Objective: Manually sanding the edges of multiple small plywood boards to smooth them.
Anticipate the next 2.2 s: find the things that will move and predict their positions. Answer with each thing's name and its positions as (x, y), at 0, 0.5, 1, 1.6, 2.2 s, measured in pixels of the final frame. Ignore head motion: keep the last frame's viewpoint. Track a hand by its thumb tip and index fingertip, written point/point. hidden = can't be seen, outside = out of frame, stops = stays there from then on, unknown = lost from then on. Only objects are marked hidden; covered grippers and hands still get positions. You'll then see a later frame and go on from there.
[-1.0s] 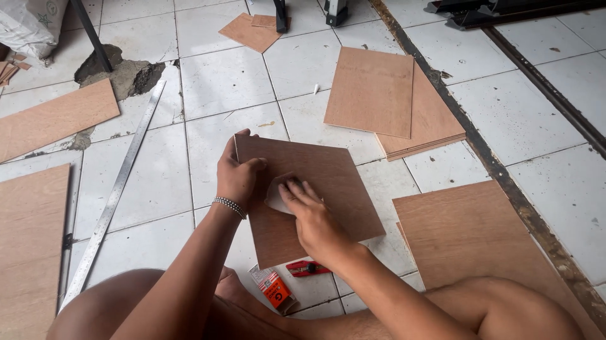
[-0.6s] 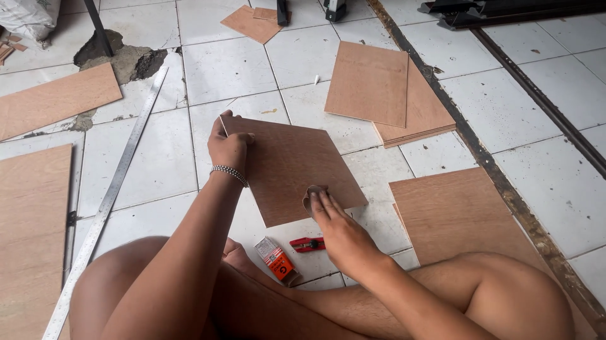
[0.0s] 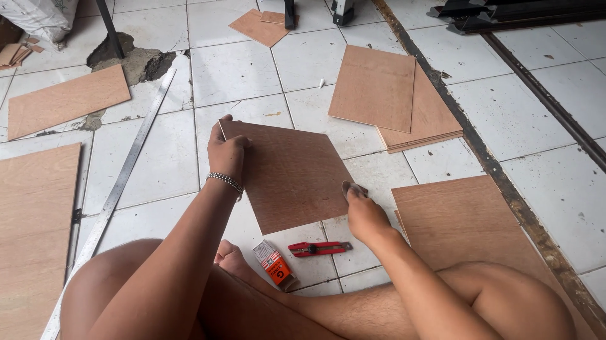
small piece of sandpaper: (353, 190) (345, 180) (336, 178) (315, 189) (349, 183)
left hand: (251, 145)/(230, 117) (253, 139)/(236, 114) (256, 139)/(239, 108) stops
right hand: (357, 214)/(347, 191) (351, 199)/(339, 182) (342, 198)/(331, 179) (334, 207)/(320, 186) (351, 203)/(345, 184)

